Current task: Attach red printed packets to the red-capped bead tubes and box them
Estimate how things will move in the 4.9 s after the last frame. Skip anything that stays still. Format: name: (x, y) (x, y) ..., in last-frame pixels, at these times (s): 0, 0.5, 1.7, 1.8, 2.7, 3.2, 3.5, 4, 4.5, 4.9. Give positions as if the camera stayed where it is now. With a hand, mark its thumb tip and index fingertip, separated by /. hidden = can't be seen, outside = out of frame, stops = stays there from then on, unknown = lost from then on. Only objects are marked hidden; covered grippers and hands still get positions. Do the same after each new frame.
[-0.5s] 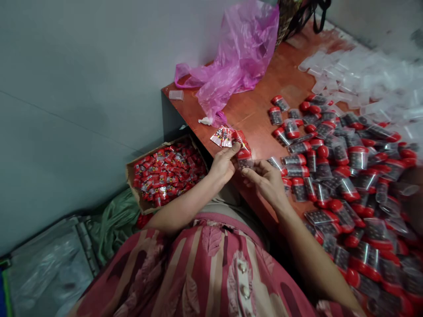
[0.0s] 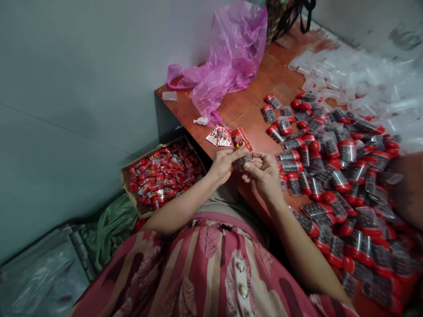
red-capped bead tube: (243, 157) (232, 160) hidden hidden hidden hidden hidden hidden hidden hidden
red printed packet: (241, 142) (228, 152) hidden hidden hidden hidden hidden hidden hidden hidden
red printed packet: hidden hidden (241, 137) (244, 140) (234, 144) (251, 145) (250, 150) (250, 150) (250, 151) (244, 155)
left hand: (248, 150)/(246, 158) (235, 159)/(234, 163) (240, 146)/(237, 137) (243, 145)/(240, 147) (234, 145)/(233, 149) (253, 150)/(250, 155) (258, 157)/(255, 162) (256, 157)/(253, 164) (258, 159)/(257, 167) (253, 161)/(251, 168)
right hand: (245, 163)/(254, 156) (239, 167)/(244, 163) (244, 137)/(248, 130) (247, 140)/(250, 131) unknown

